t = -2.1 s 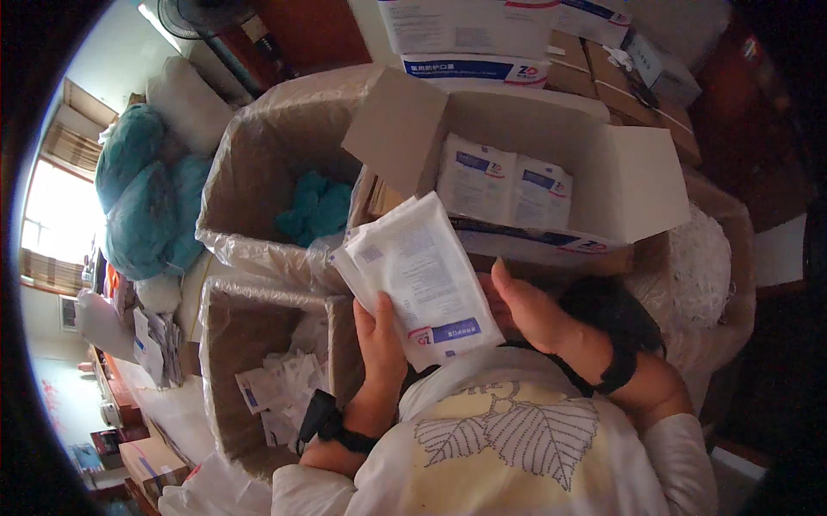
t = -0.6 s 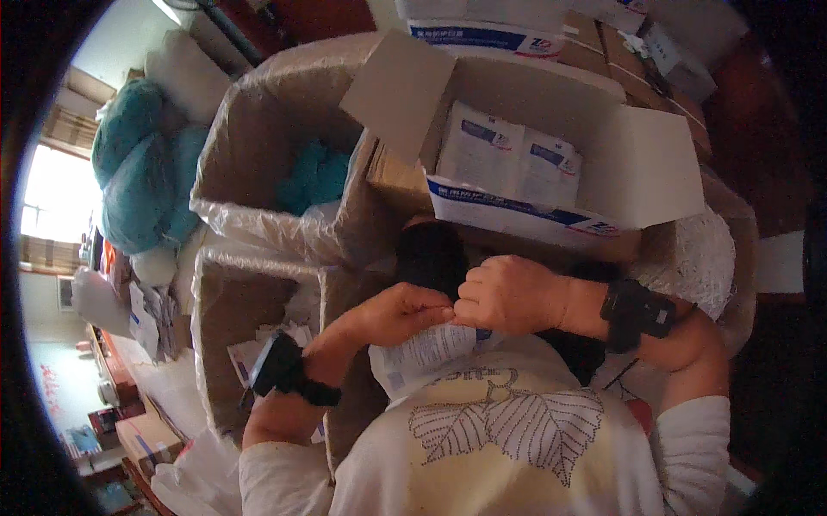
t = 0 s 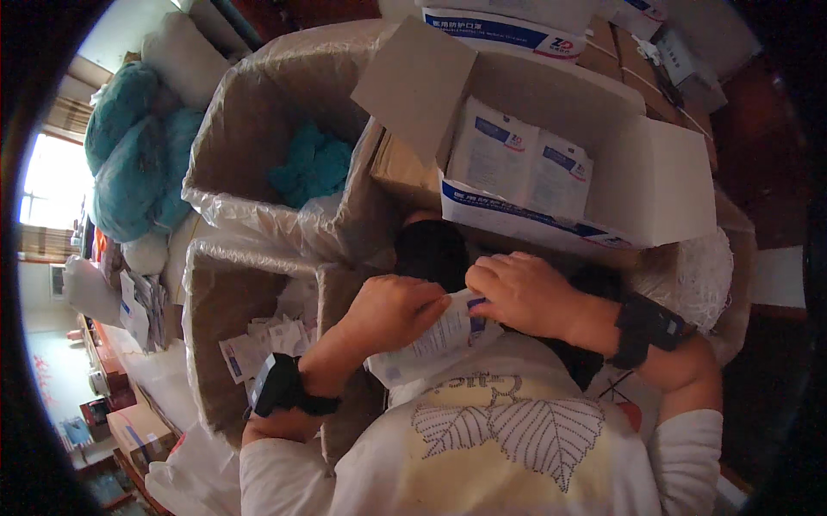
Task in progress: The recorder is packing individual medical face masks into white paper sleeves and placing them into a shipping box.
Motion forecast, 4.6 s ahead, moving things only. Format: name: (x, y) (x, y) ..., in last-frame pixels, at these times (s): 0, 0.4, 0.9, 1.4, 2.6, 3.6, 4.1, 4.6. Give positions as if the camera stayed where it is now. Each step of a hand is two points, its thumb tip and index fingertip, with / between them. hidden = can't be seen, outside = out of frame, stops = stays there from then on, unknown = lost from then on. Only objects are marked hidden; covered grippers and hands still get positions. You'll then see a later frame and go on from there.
stack of white paper mask sleeves: (433, 338) (419, 344) (431, 360) (428, 322) (426, 316) (422, 326) (423, 335) (422, 329)
bunch of teal face masks with white straps: hidden hidden hidden hidden (445, 302) (446, 306) (447, 320) (444, 315)
left hand: (441, 305)/(433, 305) (444, 313)/(438, 312) (455, 338)/(457, 344) (434, 295)/(434, 289) (426, 276)/(416, 275) (415, 279)/(405, 285) (434, 300)/(432, 295) (398, 294)/(406, 295)
right hand: (476, 311)/(481, 286) (464, 320)/(474, 305) (475, 348)/(485, 336) (463, 291)/(464, 281) (468, 285)/(474, 274) (503, 345)/(507, 338) (461, 305)/(461, 297) (507, 342)/(502, 335)

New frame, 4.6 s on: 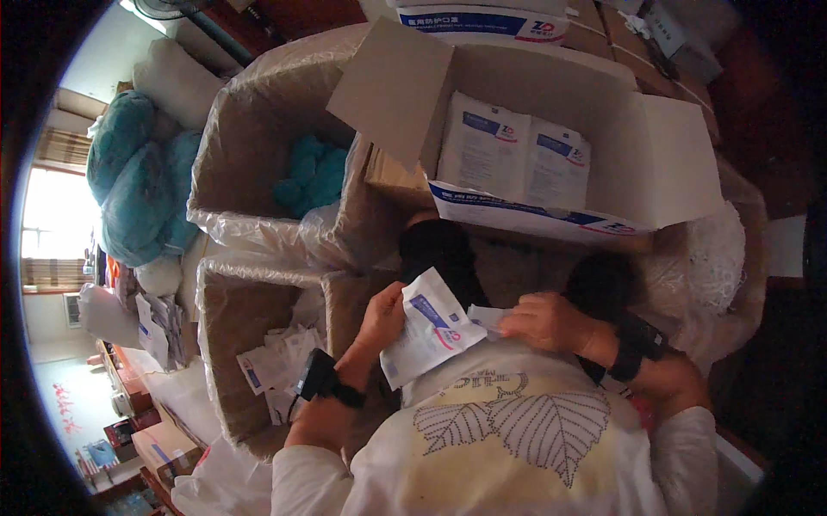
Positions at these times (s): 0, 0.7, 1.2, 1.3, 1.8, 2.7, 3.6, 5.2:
stack of white paper mask sleeves: (429, 329) (432, 342) (456, 327) (477, 339) (479, 349) (476, 350) (467, 334) (450, 345)
bunch of teal face masks with white straps: (448, 315) (443, 309) (465, 301) (480, 311) (474, 330) (473, 331) (469, 317) hidden
left hand: (404, 296)/(412, 296) (423, 321)/(417, 300) (443, 315)/(437, 288) (451, 321)/(449, 292) (452, 332)/(452, 297) (444, 322)/(447, 289) (446, 299)/(450, 288) (436, 315)/(444, 295)
right hand: (514, 337)/(508, 331) (481, 325)/(467, 313) (530, 343)/(506, 325) (524, 327)/(509, 310) (503, 329)/(504, 316) (495, 332)/(478, 304) (496, 292)/(498, 286) (488, 328)/(481, 312)

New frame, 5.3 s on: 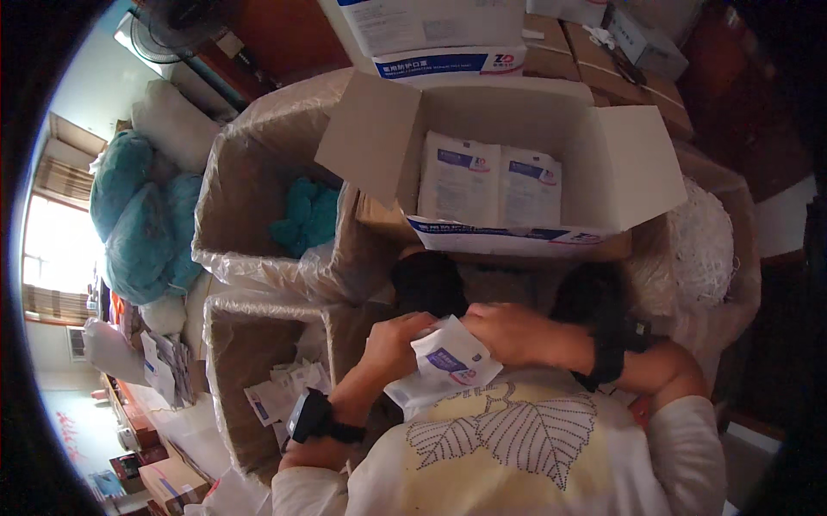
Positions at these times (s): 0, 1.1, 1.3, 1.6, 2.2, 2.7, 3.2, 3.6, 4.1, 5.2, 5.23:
stack of white paper mask sleeves: (442, 364) (405, 308) (439, 323) (456, 343) (469, 351) (460, 357) (468, 346) (441, 356) (432, 355) (440, 326) (438, 325)
bunch of teal face masks with white straps: hidden (390, 317) (431, 327) (448, 342) (453, 350) (455, 350) (468, 265) (517, 342) (509, 356) (591, 250) (605, 269)
left hand: (428, 339)/(433, 322) (354, 277)/(361, 274) (403, 296)/(400, 290) (420, 304)/(419, 304) (433, 320)/(437, 310) (434, 323)/(439, 311) (418, 317)/(421, 309) (415, 345)/(424, 328) (421, 344)/(428, 321) (397, 309)/(400, 295) (393, 305)/(398, 293)
right hand: (476, 345)/(470, 331) (518, 374)/(508, 363) (505, 347)/(486, 326) (475, 309)/(470, 292) (478, 323)/(478, 315) (471, 334)/(467, 316) (523, 244)/(510, 230) (494, 306)/(494, 302) (464, 333)/(461, 325) (536, 225)/(516, 243) (541, 229)/(522, 249)

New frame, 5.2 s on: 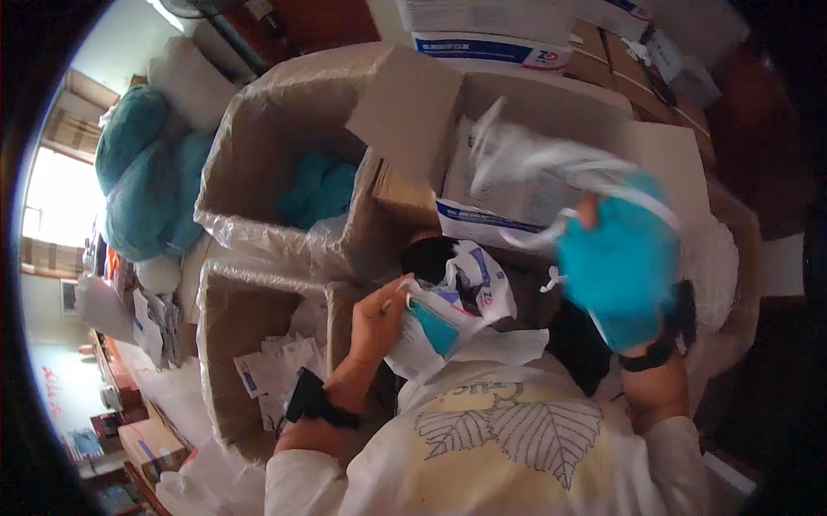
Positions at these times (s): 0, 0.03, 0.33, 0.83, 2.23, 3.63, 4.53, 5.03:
stack of white paper mask sleeves: (450, 316) (448, 314) (432, 302) (248, 355) hidden hidden hidden hidden
bunch of teal face masks with white straps: (620, 262) (633, 283) (494, 365) (494, 230) (571, 318) (504, 285) (497, 240) (522, 307)
left hand: (408, 294)/(413, 279) (405, 289)/(410, 277) (404, 280)/(411, 268) (222, 357)/(214, 353) (549, 308)/(549, 288) (452, 286)/(488, 248) (481, 293)/(465, 240) (503, 324)/(503, 273)
right hand: (570, 228)/(547, 243) (577, 234)/(554, 251) (457, 328)/(465, 313) (524, 239)/(517, 233) (561, 299)/(558, 268) (628, 260)/(607, 231) (494, 331)/(499, 244) (544, 301)/(555, 260)

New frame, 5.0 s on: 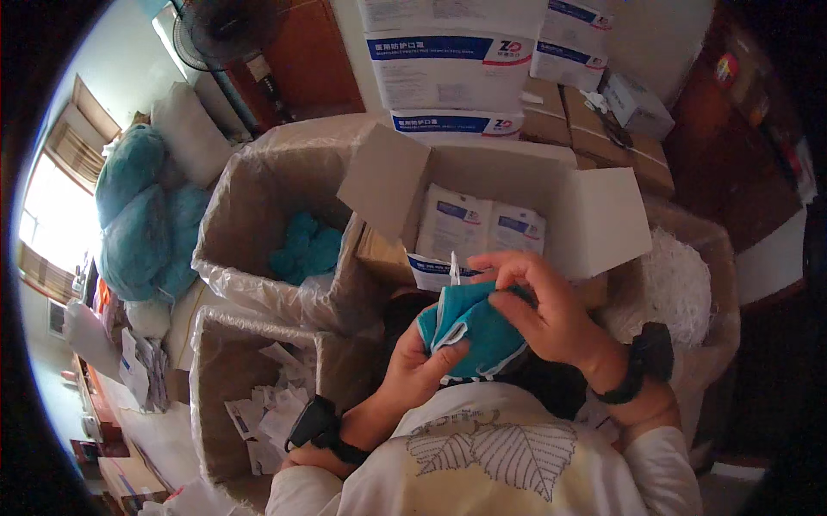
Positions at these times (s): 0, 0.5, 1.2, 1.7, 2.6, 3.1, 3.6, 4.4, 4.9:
bunch of teal face masks with white straps: (474, 329) (476, 314) (478, 327) (471, 322) (511, 194) (538, 148) (531, 151) (583, 122) (546, 102)
left hand: (461, 346)/(459, 307) (422, 313)/(448, 297) (467, 344)/(464, 278) (479, 335)/(463, 280) (476, 278)/(479, 240) (489, 300)/(488, 257) (560, 351)/(556, 347) (476, 286)/(485, 275) (537, 325)/(551, 284)
right hand: (488, 319)/(492, 285) (511, 302)/(513, 268) (504, 324)/(480, 288) (489, 316)/(462, 293) (556, 195)/(543, 158) (615, 145)/(585, 120) (584, 143)/(557, 113) (655, 144)/(637, 104) (651, 123)/(623, 76)

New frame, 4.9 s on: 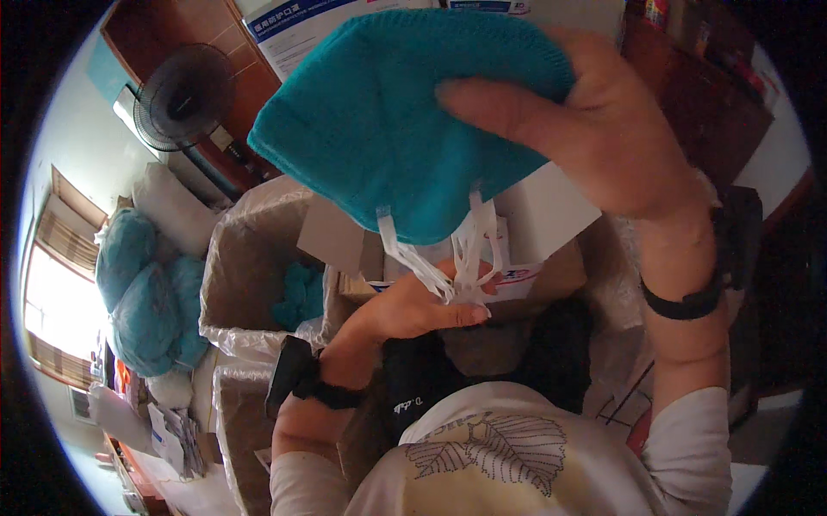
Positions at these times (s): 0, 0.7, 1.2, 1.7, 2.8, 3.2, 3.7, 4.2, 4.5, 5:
bunch of teal face masks with white straps: (407, 123) (476, 103) (430, 370) (379, 325) (417, 300) (413, 307) (445, 329) (456, 353) (453, 340) (408, 300)
left hand: (483, 318)/(494, 277) (456, 326)/(459, 331) (354, 315)/(392, 321) (390, 316)/(417, 306) (417, 310)/(436, 302) (425, 318)/(444, 316) (412, 364)/(432, 389) (432, 418)/(447, 437) (440, 372)/(459, 386) (406, 321)/(422, 312)
right hand: (464, 106)/(439, 74) (505, 79)/(495, 80) (411, 350)/(410, 343) (410, 356)/(413, 328) (433, 317)/(436, 336) (434, 327)/(436, 354) (474, 404)/(479, 398) (515, 422)/(519, 415) (470, 396)/(467, 408) (423, 350)/(426, 372)

